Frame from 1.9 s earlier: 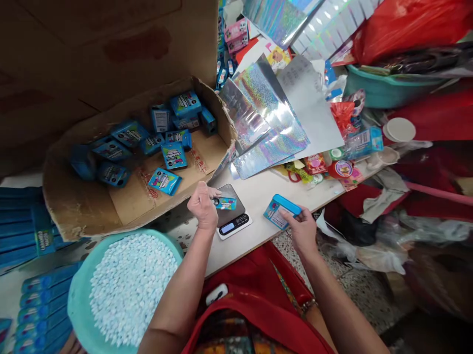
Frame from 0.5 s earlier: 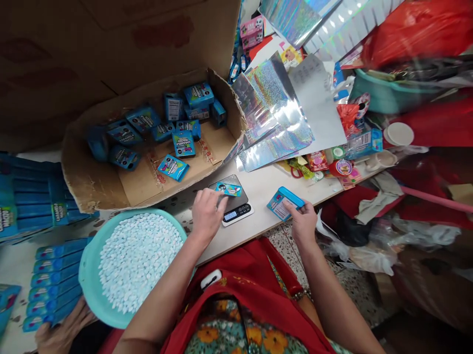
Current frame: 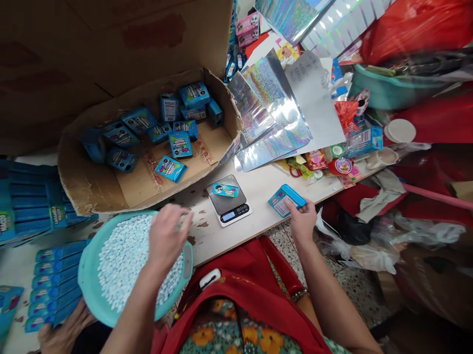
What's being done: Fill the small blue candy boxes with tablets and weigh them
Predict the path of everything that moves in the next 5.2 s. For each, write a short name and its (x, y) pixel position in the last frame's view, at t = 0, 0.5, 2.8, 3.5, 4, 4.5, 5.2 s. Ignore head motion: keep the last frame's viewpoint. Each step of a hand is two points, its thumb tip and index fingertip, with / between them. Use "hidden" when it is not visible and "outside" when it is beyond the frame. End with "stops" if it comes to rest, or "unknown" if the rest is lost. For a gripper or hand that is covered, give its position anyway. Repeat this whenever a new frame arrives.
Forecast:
small blue candy box: (287, 201) (278, 198) (274, 201) (160, 264) (172, 257) (126, 291) (108, 302)
left hand: (194, 214)/(191, 215) (195, 213)/(197, 202) (67, 294)/(66, 282) (166, 275)/(161, 250) (153, 273)/(151, 259) (85, 288)/(98, 282) (19, 312)/(47, 305)
right hand: (286, 201)/(298, 199) (275, 203)/(295, 195) (266, 202)/(280, 190) (174, 279)/(181, 239) (168, 258)/(178, 239) (119, 308)/(127, 283) (100, 318)/(99, 299)

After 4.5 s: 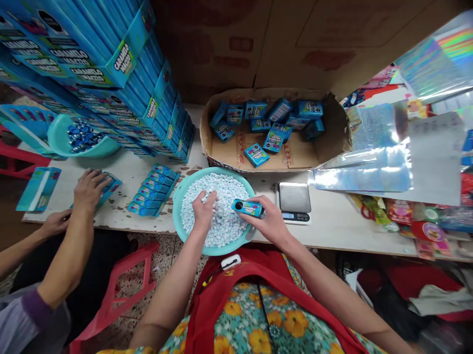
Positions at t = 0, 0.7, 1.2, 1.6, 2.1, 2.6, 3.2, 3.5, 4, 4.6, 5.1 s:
small blue candy box: (248, 207) (233, 207) (232, 208) (230, 205) (243, 211) (241, 207) (224, 212) (224, 208) (227, 200) (221, 202) (243, 201)
left hand: (216, 192)/(214, 195) (214, 178)/(215, 185) (214, 177)/(217, 187) (215, 182)/(218, 189) (211, 193)/(209, 191) (218, 194)/(217, 198) (201, 182)/(204, 190) (203, 178)/(207, 188) (203, 177)/(209, 187) (202, 178)/(208, 186) (206, 172)/(209, 178)
right hand: (242, 215)/(246, 204) (226, 214)/(230, 203) (228, 212)/(231, 201) (225, 212)/(226, 202) (238, 216)/(241, 203) (237, 214)/(239, 203) (221, 215)/(220, 205) (219, 211)/(220, 200) (219, 207)/(220, 195) (217, 206)/(218, 195) (251, 205)/(252, 191)

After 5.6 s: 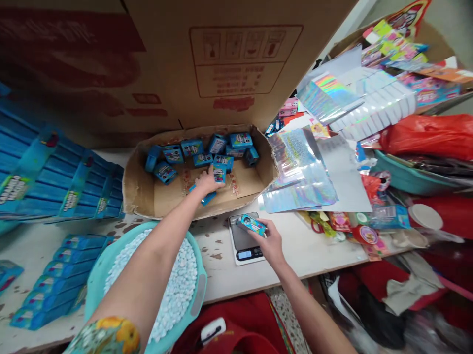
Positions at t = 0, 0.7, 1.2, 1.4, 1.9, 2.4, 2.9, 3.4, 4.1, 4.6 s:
small blue candy box: (219, 173) (194, 245) (167, 311) (173, 301) (157, 298) (142, 301) (140, 304) (143, 300) (167, 299) (154, 296)
left hand: (224, 185)/(212, 166) (183, 242)/(186, 252) (155, 264)/(149, 250) (164, 265)/(159, 259) (96, 294)/(102, 292) (72, 302)/(86, 301) (70, 303)/(84, 300) (78, 305)/(95, 302) (169, 263)/(167, 258) (89, 293)/(100, 292)
right hand: (251, 230)/(255, 222) (180, 274)/(184, 244) (146, 351)/(165, 303) (153, 333)/(172, 302) (135, 329)/(149, 300) (121, 328)/(129, 304) (120, 331)/(126, 308) (125, 325)/(128, 304) (147, 327)/(157, 297) (138, 318)/(143, 298)

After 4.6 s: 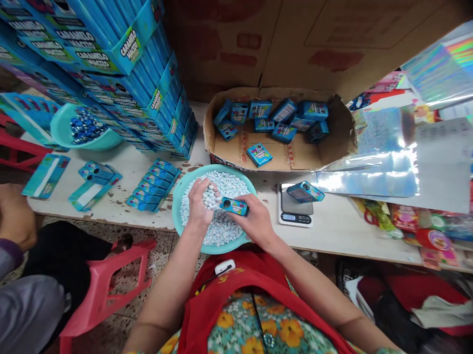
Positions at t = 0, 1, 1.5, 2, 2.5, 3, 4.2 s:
small blue candy box: (305, 192) (305, 192) (305, 192) (305, 192) (305, 192) (305, 192) (239, 192)
small blue candy box: (234, 206) (229, 201) (232, 201) (230, 202) (296, 226) (282, 221) hidden
left hand: (210, 180)/(209, 186) (211, 171)/(213, 182) (216, 172)/(218, 181) (228, 172)/(225, 183) (229, 195)/(223, 198) (239, 191)/(235, 190) (214, 181)/(219, 179)
right hand: (230, 213)/(233, 202) (223, 208)/(226, 196) (227, 208)/(229, 197) (227, 208)/(228, 196) (294, 231)/(301, 220) (281, 227)/(292, 214) (235, 198)/(238, 186)

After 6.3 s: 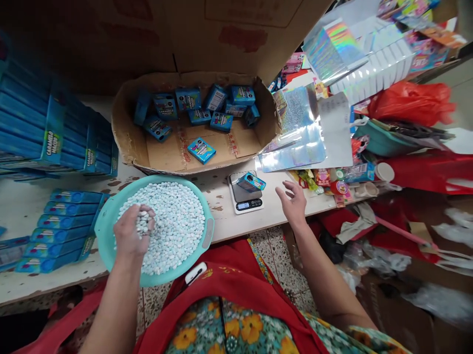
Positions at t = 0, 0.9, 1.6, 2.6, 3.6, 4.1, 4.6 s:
small blue candy box: (251, 182) (241, 186) (180, 220) (253, 182) stops
small blue candy box: (201, 150) (201, 150) (201, 150) (205, 150) (198, 234) (158, 233) (192, 222)
left hand: (142, 203)/(153, 207) (147, 203)/(150, 213) (120, 206)/(137, 216) (212, 160)/(203, 136) (168, 208)/(158, 207) (142, 210)/(144, 216) (129, 213)/(138, 210)
right hand: (278, 189)/(282, 183) (234, 195)/(241, 183) (172, 234)/(176, 216) (265, 185)/(277, 171) (203, 217)/(195, 207) (145, 234)/(166, 206) (175, 247)/(180, 218)

